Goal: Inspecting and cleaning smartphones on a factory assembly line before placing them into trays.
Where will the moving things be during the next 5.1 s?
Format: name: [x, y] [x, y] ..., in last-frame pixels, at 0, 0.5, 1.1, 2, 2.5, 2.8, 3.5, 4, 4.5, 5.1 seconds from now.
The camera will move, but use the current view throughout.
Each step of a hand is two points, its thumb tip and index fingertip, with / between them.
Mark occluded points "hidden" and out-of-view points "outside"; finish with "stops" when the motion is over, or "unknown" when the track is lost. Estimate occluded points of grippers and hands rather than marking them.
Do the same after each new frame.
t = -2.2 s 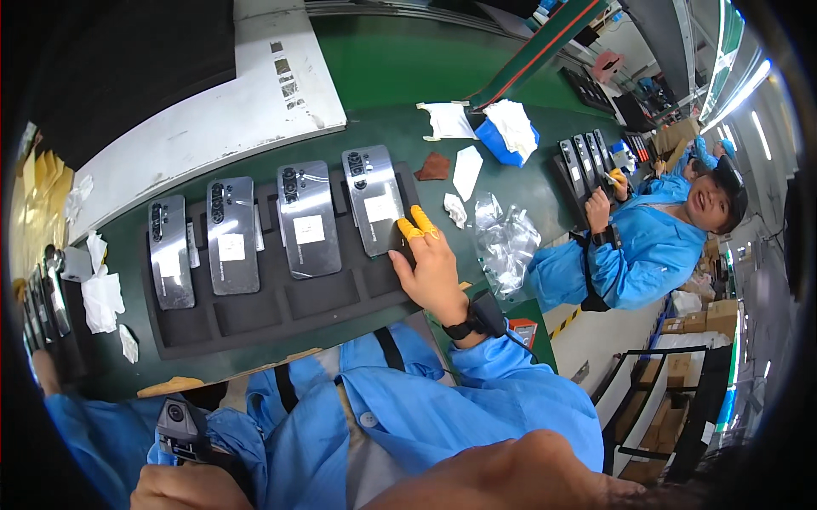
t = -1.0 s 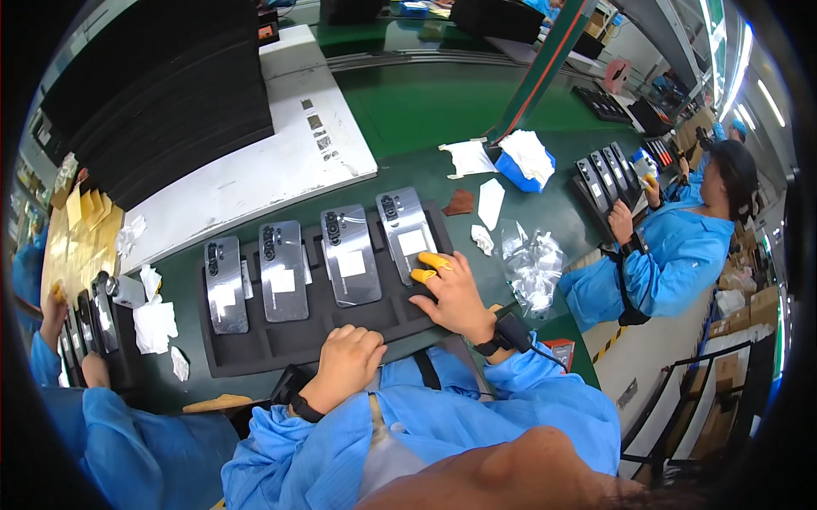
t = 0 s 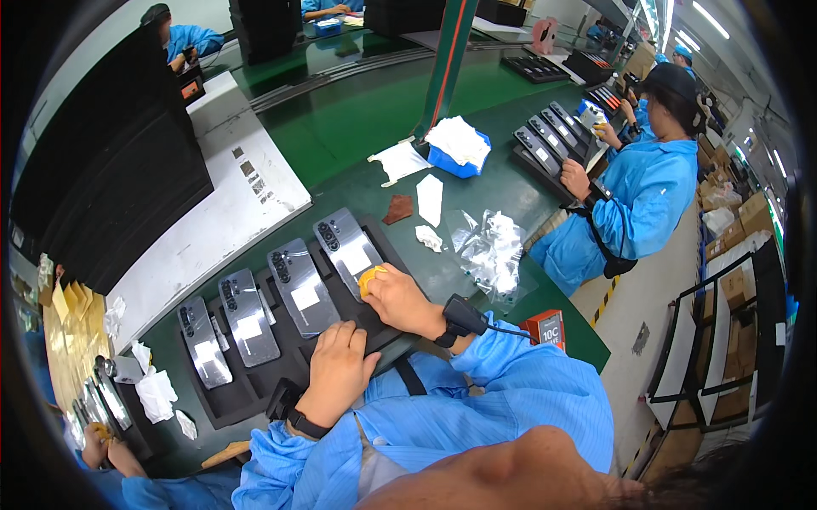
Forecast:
clear protective film: [349, 252] [345, 249] [291, 158] [284, 296] [282, 84] [221, 321] [232, 311] [229, 319] [236, 136] [185, 343]
clear protective film: [303, 288] [303, 288] [303, 288] [302, 281] [285, 82] [232, 316] [243, 306] [242, 312] [240, 133] [195, 334]
clear protective film: [248, 317] [248, 317] [248, 317] [248, 317] [248, 317] [248, 317] [248, 317] [247, 306] [241, 132] [190, 338]
left hand: [376, 358]/[364, 333] [391, 351]/[375, 301] [402, 353]/[385, 301] [363, 373]/[335, 339] [362, 368]/[331, 330] [269, 370]/[247, 356] [255, 359]/[251, 365] [266, 357]/[259, 353] [327, 376]/[278, 347] [229, 375]/[210, 364]
right hand: [365, 303]/[367, 295] [369, 278]/[372, 276] [331, 205]/[326, 192] [325, 308]/[329, 305] [328, 99]/[332, 90] [275, 344]/[267, 332] [278, 363]/[266, 343] [276, 347]/[274, 342] [266, 122]/[266, 130] [234, 366]/[227, 357]

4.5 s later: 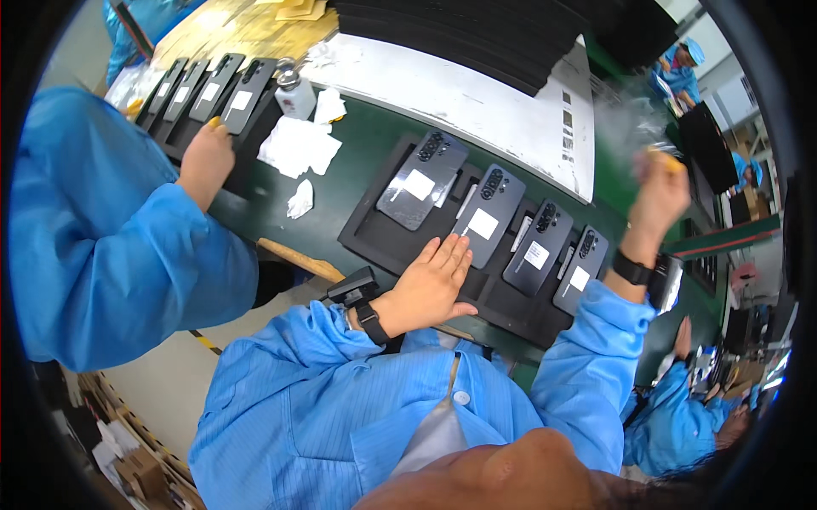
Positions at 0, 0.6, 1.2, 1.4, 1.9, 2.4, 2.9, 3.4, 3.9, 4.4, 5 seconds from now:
clear protective film: [632, 125] [407, 156] [404, 158] [402, 158] [404, 158] [725, 297] [614, 357] [622, 360] [622, 360] hidden hidden
clear protective film: [632, 125] [419, 160] [415, 164] [414, 166] [415, 162] [725, 297] [614, 357] hidden hidden hidden hidden
clear protective film: [632, 125] [417, 159] [416, 163] [415, 165] [416, 161] [725, 297] [616, 356] hidden hidden hidden hidden
clear protective film: [423, 180] [423, 180] [423, 180] [423, 180] [435, 171] [725, 296] [616, 356] hidden hidden hidden hidden
small crumpled white wipe: [606, 312] [606, 312] [606, 312] [606, 312] [606, 312] [606, 312] [606, 312] [606, 312] [607, 315] [577, 312] [563, 323]
left hand: [470, 310]/[469, 252] [396, 216]/[392, 189] [384, 219]/[373, 211] [386, 212]/[380, 212] [417, 249]/[406, 222] [420, 282]/[412, 229] [412, 262]/[413, 223] [459, 301]/[470, 284] [522, 315]/[528, 308] [572, 305]/[569, 308] [556, 310]/[560, 313]
right hand: [657, 153]/[649, 153] [414, 217]/[418, 205] [409, 231]/[421, 194] [411, 230]/[421, 195] [419, 204]/[425, 201] [705, 336]/[712, 329] [585, 373]/[598, 371] [608, 326]/[614, 323] [604, 324]/[607, 320] [571, 325]/[579, 314] [568, 321]/[562, 310]

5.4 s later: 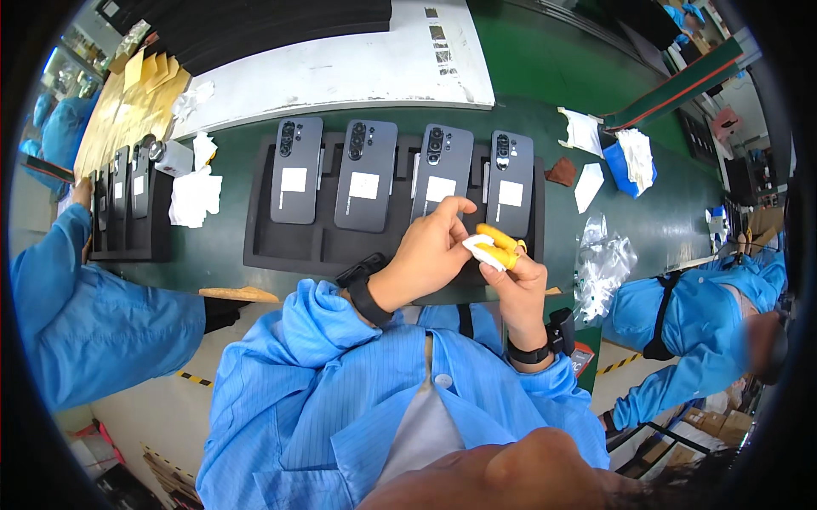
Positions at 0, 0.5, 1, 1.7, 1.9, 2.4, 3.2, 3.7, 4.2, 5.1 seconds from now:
small crumpled white wipe: [483, 250] [496, 163] [504, 152] [504, 154] [508, 151] [511, 169] stops
left hand: [471, 244]/[470, 215] [497, 291]/[505, 245] [498, 297]/[504, 249] [503, 294]/[509, 248] [504, 289]/[508, 244] [464, 279]/[472, 248] [332, 227]/[327, 223] [192, 167]/[203, 159] outside/[227, 5] [130, 9]/outside
right hand: [481, 265]/[481, 242] [510, 179]/[504, 165] [518, 170]/[506, 155] [523, 173]/[510, 156] [524, 174]/[514, 152] [529, 186]/[517, 160] outside outside outside outside

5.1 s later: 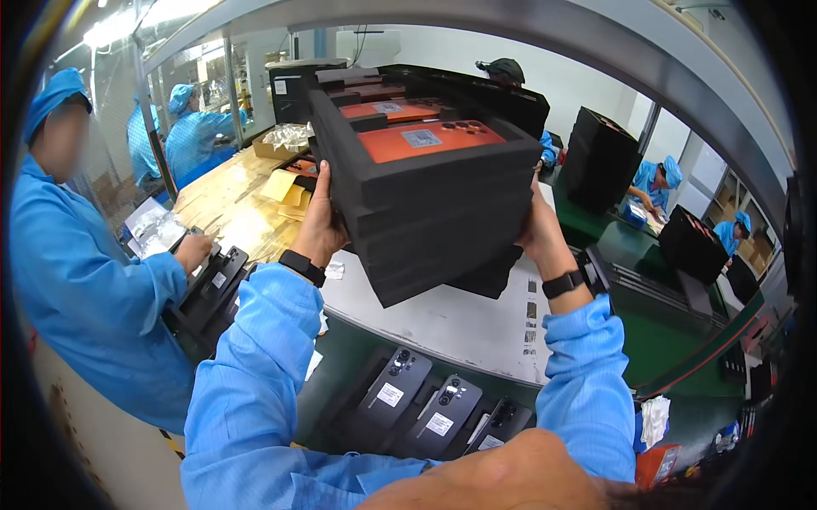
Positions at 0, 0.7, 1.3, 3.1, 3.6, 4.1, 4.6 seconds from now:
stack of black foam trays with orange phones: [428, 191] [352, 196] [367, 281] outside outside outside outside
left hand: [321, 159]/[360, 170] [257, 207]/[274, 212] [210, 248]/[210, 248] outside outside outside outside
right hand: [527, 174]/[503, 184] [435, 159]/[397, 177] [506, 309]/[450, 325] outside outside outside outside

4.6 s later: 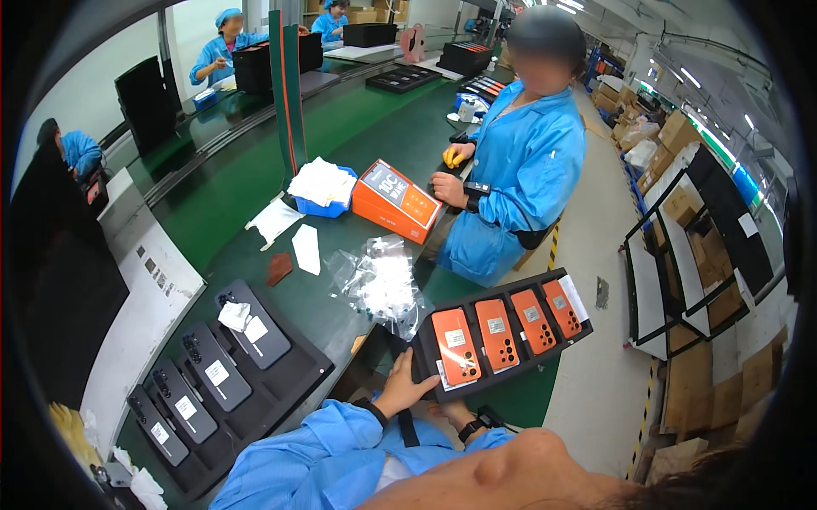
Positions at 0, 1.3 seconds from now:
left hand: [438, 379]/[405, 348] [393, 365]/[399, 372]
right hand: [436, 381]/[434, 379] [569, 343]/[560, 342]

